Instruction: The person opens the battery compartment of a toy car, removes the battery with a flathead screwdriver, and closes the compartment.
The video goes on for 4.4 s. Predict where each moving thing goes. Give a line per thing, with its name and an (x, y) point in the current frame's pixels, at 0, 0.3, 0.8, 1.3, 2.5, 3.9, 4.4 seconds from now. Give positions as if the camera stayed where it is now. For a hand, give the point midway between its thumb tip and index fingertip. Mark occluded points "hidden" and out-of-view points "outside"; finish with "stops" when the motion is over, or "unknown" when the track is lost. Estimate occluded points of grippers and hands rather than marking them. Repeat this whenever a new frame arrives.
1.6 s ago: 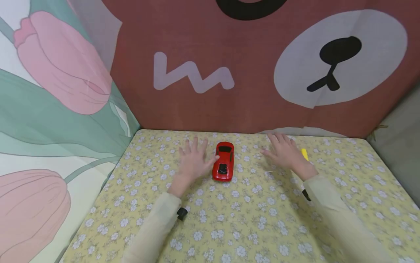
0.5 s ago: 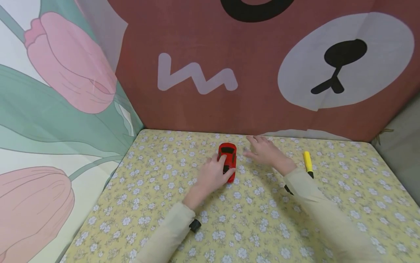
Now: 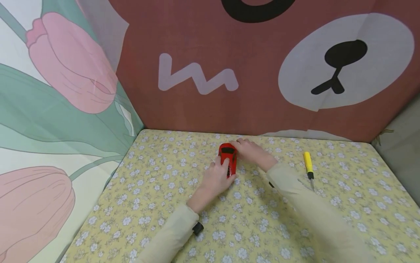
red toy car: (228, 161) (228, 161) (228, 162) (228, 160) (237, 161) (244, 165) (243, 158)
left hand: (234, 168) (234, 168) (233, 167) (227, 165) (228, 159) (235, 162) (236, 152)
right hand: (235, 150) (226, 153) (226, 156) (235, 155) (249, 164) (255, 164) (259, 158)

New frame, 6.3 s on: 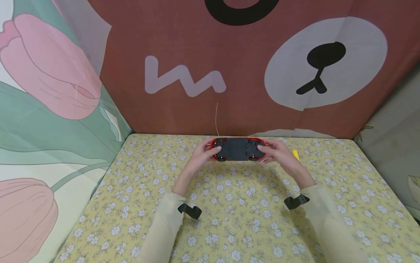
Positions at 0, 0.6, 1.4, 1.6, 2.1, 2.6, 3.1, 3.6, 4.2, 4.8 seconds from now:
right hand: (258, 145) (256, 148) (258, 146) (262, 142) (262, 145) (250, 154) stops

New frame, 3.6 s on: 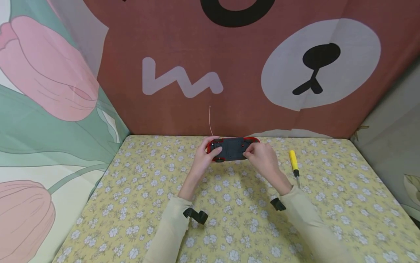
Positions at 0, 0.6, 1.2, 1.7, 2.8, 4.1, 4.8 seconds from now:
black battery cover: (232, 148) (232, 151) (232, 148) (231, 148) (236, 150) (270, 143) (277, 151)
right hand: (247, 155) (247, 156) (248, 155) (244, 154) (239, 146) (275, 138) (282, 144)

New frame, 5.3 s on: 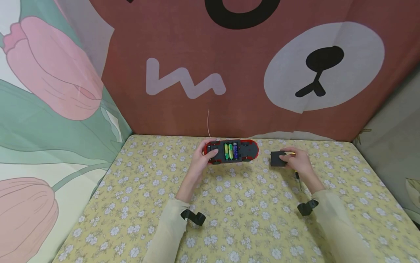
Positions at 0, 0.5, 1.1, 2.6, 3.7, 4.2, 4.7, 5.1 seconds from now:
black battery cover: (278, 159) (277, 163) (276, 165) stops
yellow-handled screwdriver: (297, 175) (297, 175) hidden (296, 169) (298, 162) (293, 146) (289, 135) (287, 130)
right hand: (282, 152) (281, 158) (281, 160) (299, 159) (299, 163) (295, 143) (292, 130) (289, 125)

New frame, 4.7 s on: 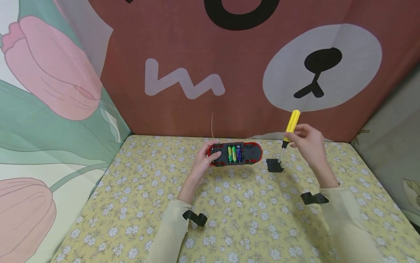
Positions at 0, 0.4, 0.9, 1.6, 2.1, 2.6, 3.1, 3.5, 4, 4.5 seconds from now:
yellow-handled screwdriver: (288, 135) (286, 130) (277, 128) (263, 129) (253, 130) (247, 132) (244, 134) (243, 131) (247, 130) (250, 129)
right hand: (290, 131) (288, 126) (279, 124) (266, 125) (254, 128) (248, 130) (243, 133) (241, 132) (244, 129) (248, 128)

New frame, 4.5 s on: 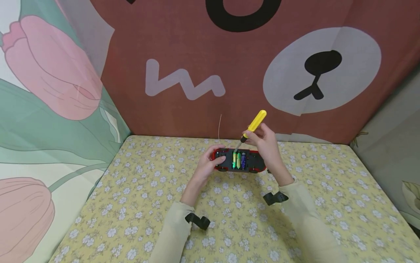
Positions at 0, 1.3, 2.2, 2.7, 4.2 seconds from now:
red toy car: (239, 160) (236, 156) (234, 154) (233, 154) (231, 153)
yellow-handled screwdriver: (250, 131) (257, 133) (251, 141) (249, 144) (245, 162)
left hand: (226, 152) (223, 149) (221, 147) (220, 147) (218, 147)
right hand: (248, 129) (255, 131) (249, 140) (247, 144) (242, 166)

